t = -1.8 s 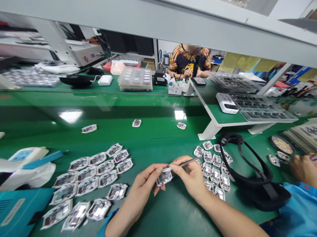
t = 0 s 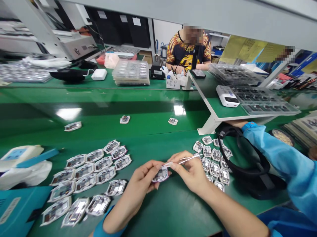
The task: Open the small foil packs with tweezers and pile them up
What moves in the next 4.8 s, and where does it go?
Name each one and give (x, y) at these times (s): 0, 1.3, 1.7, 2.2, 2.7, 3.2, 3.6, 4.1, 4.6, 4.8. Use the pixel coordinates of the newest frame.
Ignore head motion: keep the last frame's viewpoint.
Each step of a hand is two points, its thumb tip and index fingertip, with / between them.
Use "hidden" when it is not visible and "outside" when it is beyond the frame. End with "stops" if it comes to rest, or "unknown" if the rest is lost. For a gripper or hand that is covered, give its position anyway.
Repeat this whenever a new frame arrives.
metal tweezers: (185, 159) (185, 165) (186, 162) (184, 175) (181, 176) (180, 176) (179, 173) (187, 161) (186, 157) (185, 159)
small silver foil pack: (160, 174) (172, 169) (169, 172) (144, 132) (131, 120) stops
small silver foil pack: (125, 119) (125, 119) (125, 119) (125, 119) (113, 118) (106, 118) (101, 120) (166, 156) (183, 172) (172, 173)
left hand: (165, 164)/(166, 169) (165, 164)/(165, 165) (169, 175)/(166, 162) (152, 133)/(150, 130) (125, 117)/(123, 112) (116, 121)/(115, 116) (113, 120)/(112, 115) (160, 155)/(155, 151) (172, 175)/(169, 161) (172, 176)/(169, 161)
right hand: (170, 165)/(171, 165) (169, 167)/(168, 166) (171, 164)/(170, 164) (170, 174)/(168, 176) (169, 175)/(167, 177) (169, 175)/(166, 177) (169, 173)/(167, 175) (177, 163)/(177, 162) (171, 160)/(172, 159) (169, 163)/(170, 163)

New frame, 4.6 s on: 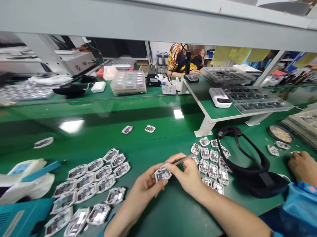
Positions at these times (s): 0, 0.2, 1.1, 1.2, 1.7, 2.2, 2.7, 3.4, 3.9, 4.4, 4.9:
left hand: (169, 179)/(167, 165) (169, 180)/(167, 166) (159, 167)/(164, 164) (159, 167)/(164, 164) (163, 172)/(165, 165) (161, 170)/(165, 165) (160, 170)/(165, 165) (162, 167)/(164, 165) (160, 168)/(165, 166) (161, 173)/(166, 167) (162, 174)/(167, 168)

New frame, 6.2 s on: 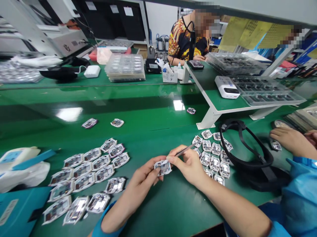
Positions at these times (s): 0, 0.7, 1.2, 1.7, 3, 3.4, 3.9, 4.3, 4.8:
metal tweezers: (181, 153) (184, 152) (181, 157) (184, 167) (180, 155) (180, 159) (182, 155) (182, 159) (186, 155)
small silver foil pack: (162, 167) (158, 168) (152, 174) (149, 177) (152, 174) (154, 173) (161, 169) (162, 169) (149, 175)
left hand: (163, 165)/(167, 159) (158, 158)/(164, 157) (161, 159)/(164, 162) (160, 161)/(163, 166) (163, 160)/(162, 166) (163, 161)/(163, 166) (163, 162)/(164, 162) (162, 160)/(163, 161) (168, 172)/(163, 161)
right hand: (167, 157)/(170, 158) (169, 155)/(170, 154) (166, 163)/(166, 162) (164, 169)/(164, 171) (167, 161)/(169, 159) (166, 163)/(165, 164) (167, 159)/(167, 161) (167, 161)/(166, 161) (171, 157)/(170, 158)

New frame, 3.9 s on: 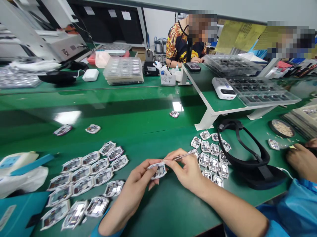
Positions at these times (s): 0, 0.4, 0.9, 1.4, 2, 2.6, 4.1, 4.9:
metal tweezers: (180, 157) (179, 160) (184, 156) (180, 163) (180, 170) (183, 186) (180, 156) (179, 161)
small silver foil pack: (158, 170) (158, 171) (139, 182) (115, 126) (89, 126) stops
small silver foil pack: (93, 129) (93, 129) (93, 129) (93, 129) (71, 128) (189, 141) (186, 142) (186, 142)
small silver foil pack: (174, 114) (174, 114) (174, 114) (174, 114) (174, 114) (174, 114) (158, 168) (152, 172)
left hand: (161, 164)/(163, 164) (160, 162)/(162, 163) (167, 173)/(161, 162) (136, 125)/(134, 121) (89, 125)/(83, 120) (185, 144)/(185, 134) (160, 163)/(160, 156) (163, 170)/(166, 159)
right hand: (165, 161)/(165, 163) (165, 163)/(164, 163) (169, 159)/(168, 160) (169, 166)/(166, 166) (166, 171)/(164, 172) (162, 187)/(160, 182) (168, 161)/(167, 160) (163, 166)/(162, 166)

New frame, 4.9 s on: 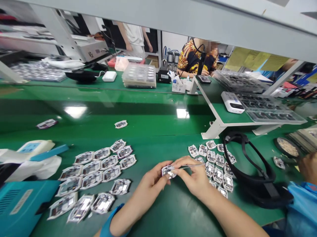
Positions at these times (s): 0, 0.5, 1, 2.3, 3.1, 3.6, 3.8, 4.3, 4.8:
metal tweezers: (188, 166) (189, 160) (189, 157) (189, 157) (188, 157) (190, 158) (190, 158) (190, 160) (189, 161)
left hand: (172, 174)/(173, 163) (167, 165)/(171, 162) (168, 164)/(172, 161) (172, 171)/(171, 164) (172, 172)/(172, 163) (172, 172)/(172, 163) (173, 172)/(173, 163) (170, 168)/(172, 163) (170, 168)/(171, 162)
right hand: (173, 169)/(173, 169) (178, 161)/(179, 162) (179, 159)/(180, 160) (178, 160)/(179, 160) (178, 159)/(180, 160) (178, 160)/(180, 160) (177, 162)/(179, 161) stops

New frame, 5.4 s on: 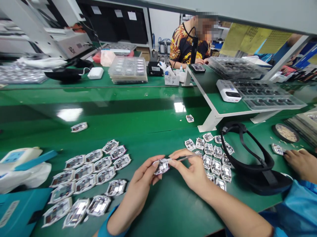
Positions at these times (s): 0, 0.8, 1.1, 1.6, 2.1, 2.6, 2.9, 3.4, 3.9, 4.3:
metal tweezers: (182, 159) (183, 154) (184, 154) (183, 155) (184, 156) (184, 156) (186, 155) (183, 158) (184, 167) (188, 180)
small silver foil pack: (161, 166) (165, 168) (165, 169) (165, 169) (164, 170) (164, 170) (162, 169) (162, 172) (159, 174) (159, 175)
left hand: (161, 160)/(164, 158) (162, 166)/(167, 161) (164, 168)/(168, 162) (164, 169)/(168, 161) (164, 168)/(168, 161) (163, 165)/(168, 160) (160, 161)/(165, 160) (162, 163)/(166, 164) (162, 163)/(164, 166) (161, 163)/(165, 167)
right hand: (170, 160)/(171, 160) (171, 157)/(172, 158) (171, 158)/(172, 159) (171, 159)/(173, 158) (170, 161)/(172, 160) (170, 160)/(172, 160) (172, 157)/(173, 156) (170, 161)/(171, 162) (168, 169)/(167, 170) (167, 177)/(163, 181)

